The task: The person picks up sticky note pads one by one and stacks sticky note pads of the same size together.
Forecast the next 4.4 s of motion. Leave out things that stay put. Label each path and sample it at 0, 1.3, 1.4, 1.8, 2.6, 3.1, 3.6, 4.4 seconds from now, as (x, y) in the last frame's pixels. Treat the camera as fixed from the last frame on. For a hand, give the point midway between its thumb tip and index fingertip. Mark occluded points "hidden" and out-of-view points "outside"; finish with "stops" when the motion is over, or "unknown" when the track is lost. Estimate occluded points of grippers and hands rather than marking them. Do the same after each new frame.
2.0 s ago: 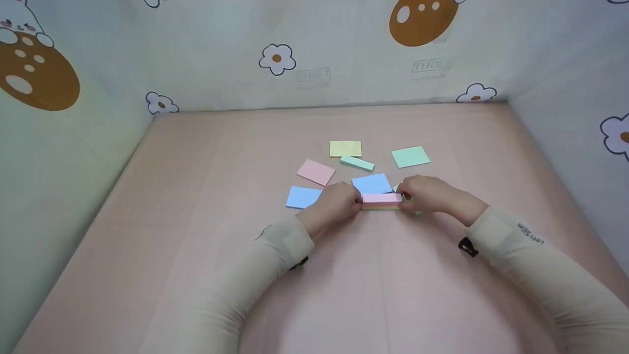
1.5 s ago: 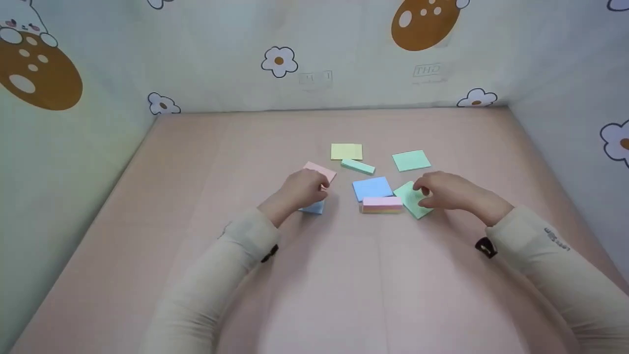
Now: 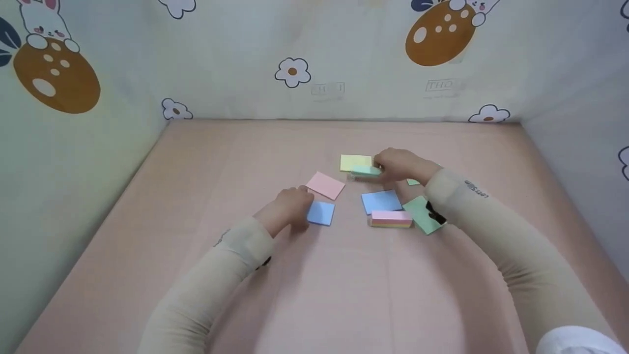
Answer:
narrow green sticky note pad: (366, 171) (393, 212) stops
left hand: (304, 217) (372, 214) (371, 214) (369, 216) stops
right hand: (377, 178) (403, 217) (406, 218) (408, 222) (409, 221) (408, 222) stops

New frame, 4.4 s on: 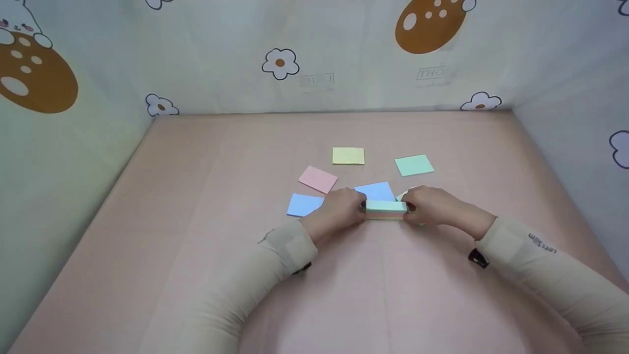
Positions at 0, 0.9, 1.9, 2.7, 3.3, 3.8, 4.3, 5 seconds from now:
left hand: (360, 213) (361, 214) (328, 212) (326, 218) stops
right hand: (404, 217) (399, 216) (418, 211) (416, 200) (414, 202) (414, 203) (425, 173) (415, 168)

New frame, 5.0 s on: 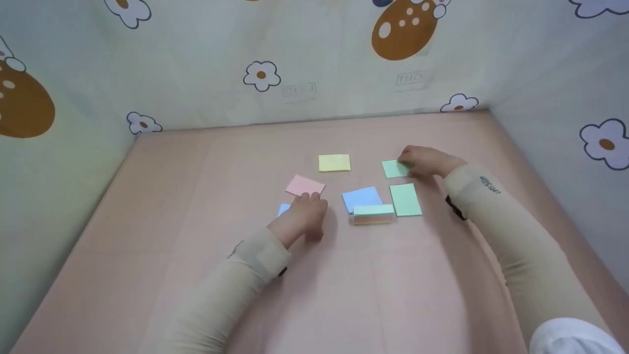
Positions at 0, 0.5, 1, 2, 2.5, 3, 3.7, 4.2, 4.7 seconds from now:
wide green sticky note pad: (400, 168) (408, 165) (409, 166) (411, 171) (416, 170) (420, 170) (420, 170) (411, 175) (407, 197)
right hand: (400, 171) (410, 174) (407, 170) (406, 173) (409, 174) (410, 171) (409, 172) (404, 171) (402, 189)

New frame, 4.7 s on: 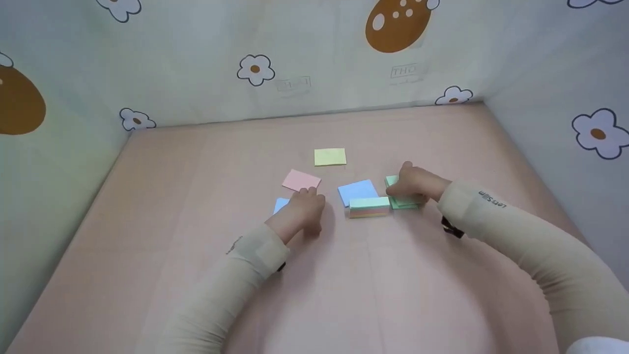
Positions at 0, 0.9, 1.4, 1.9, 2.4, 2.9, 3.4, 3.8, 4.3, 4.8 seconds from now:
wide blue sticky note pad: (286, 208) (286, 208) (286, 208) (286, 208) (286, 208) (286, 208) (286, 208) (289, 209) (294, 210) (300, 217)
left hand: (314, 221) (314, 221) (313, 221) (314, 221) (313, 222) (314, 221) (314, 221) (310, 215) (282, 213) (290, 220)
right hand: (397, 181) (390, 193) (389, 192) (388, 192) (388, 192) (389, 192) (389, 191) (395, 180) (404, 170) (402, 165)

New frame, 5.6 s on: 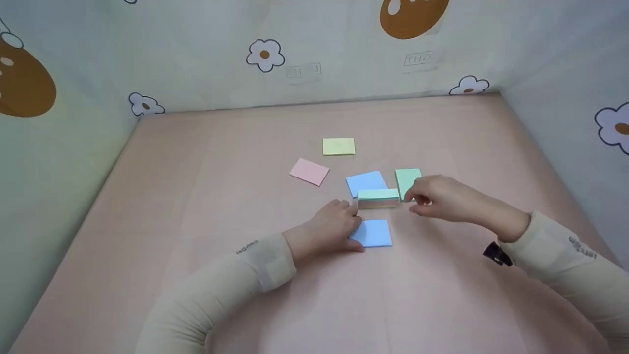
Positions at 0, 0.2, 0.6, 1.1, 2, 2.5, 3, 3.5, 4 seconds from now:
wide blue sticky note pad: (371, 233) (382, 232) (385, 233) (407, 239) (420, 243) (422, 229) (423, 228) (423, 232) (425, 238)
left hand: (356, 240) (368, 240) (371, 239) (354, 231) (345, 229) (342, 226) (331, 222) stops
right hand: (405, 208) (396, 231) (389, 235) (414, 246) (409, 245) (409, 232) (408, 233) (408, 239) (412, 228)

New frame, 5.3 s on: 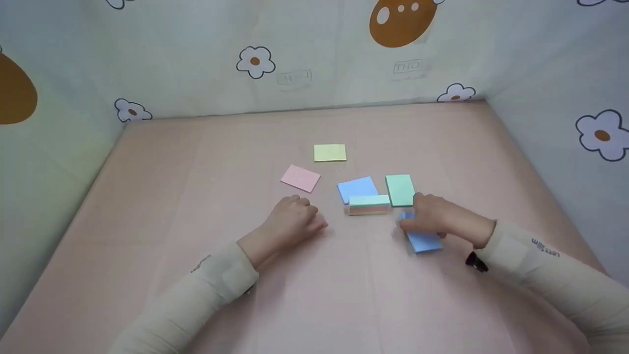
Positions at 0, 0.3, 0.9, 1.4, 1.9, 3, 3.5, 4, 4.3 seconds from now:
wide blue sticky note pad: (421, 231) (412, 199) (404, 187) stops
right hand: (406, 218) (402, 191) (393, 179) (391, 180) (390, 182) (390, 183) (389, 181) (397, 177) (393, 177)

